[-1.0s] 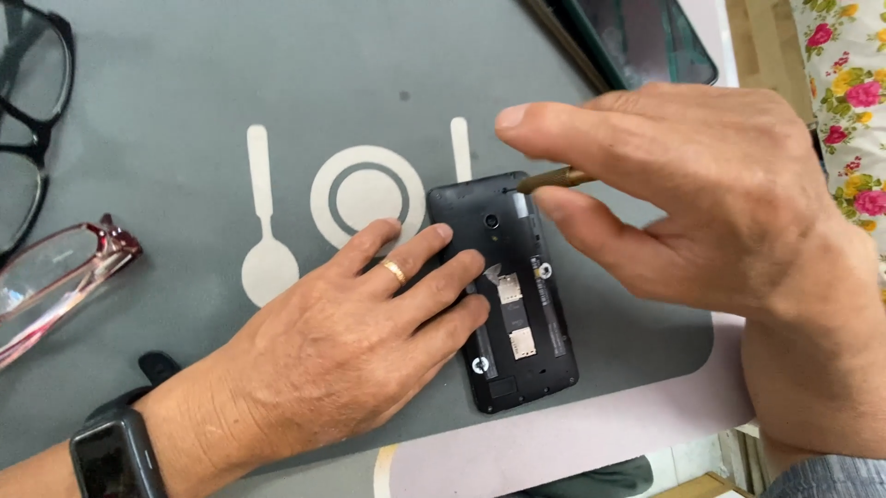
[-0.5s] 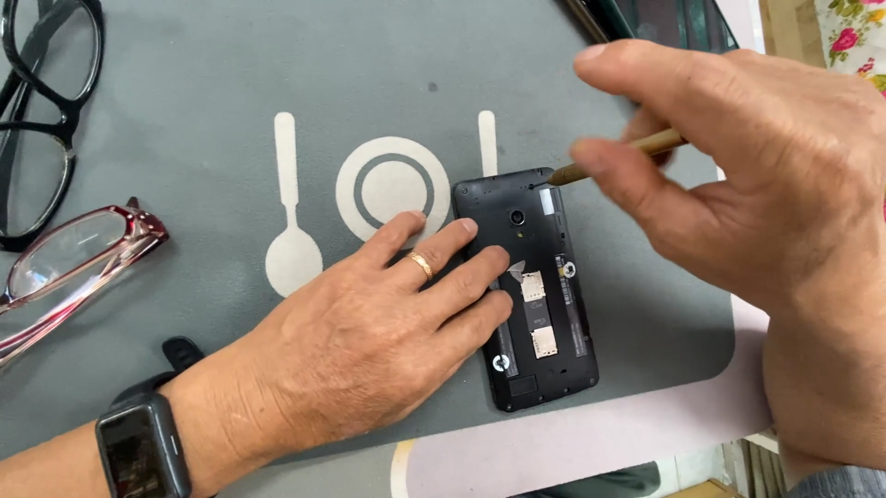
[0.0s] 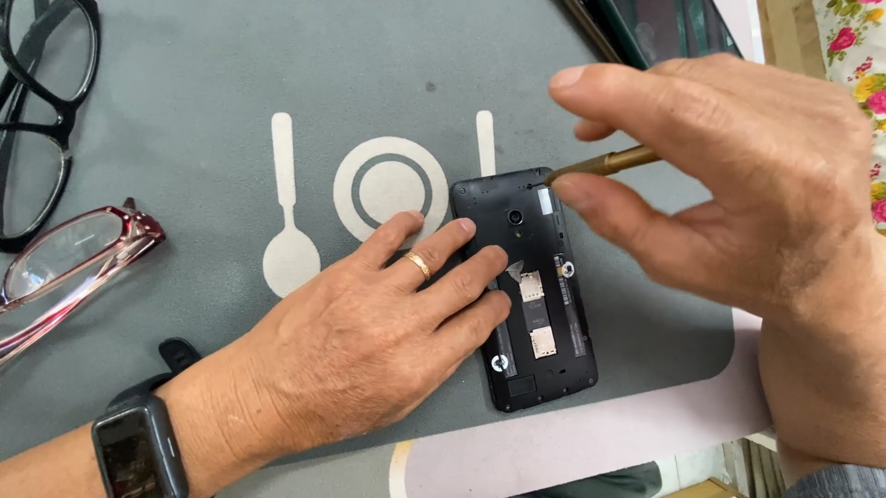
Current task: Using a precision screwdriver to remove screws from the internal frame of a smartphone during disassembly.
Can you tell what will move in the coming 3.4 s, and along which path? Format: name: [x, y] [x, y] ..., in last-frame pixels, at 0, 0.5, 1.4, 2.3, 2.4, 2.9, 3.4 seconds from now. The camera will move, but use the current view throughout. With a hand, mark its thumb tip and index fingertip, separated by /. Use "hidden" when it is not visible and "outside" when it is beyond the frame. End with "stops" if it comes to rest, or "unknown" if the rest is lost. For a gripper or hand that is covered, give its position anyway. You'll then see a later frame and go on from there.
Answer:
brass precision screwdriver: [623, 159] [627, 150] [637, 158] [631, 162] [632, 161] [590, 185] [571, 184]
right hand: [570, 154]/[567, 89] [569, 133]/[578, 82] [596, 129]/[573, 100] [571, 134]/[569, 105] [581, 126]/[570, 108] [563, 168]/[572, 126] [542, 160]/[543, 127]

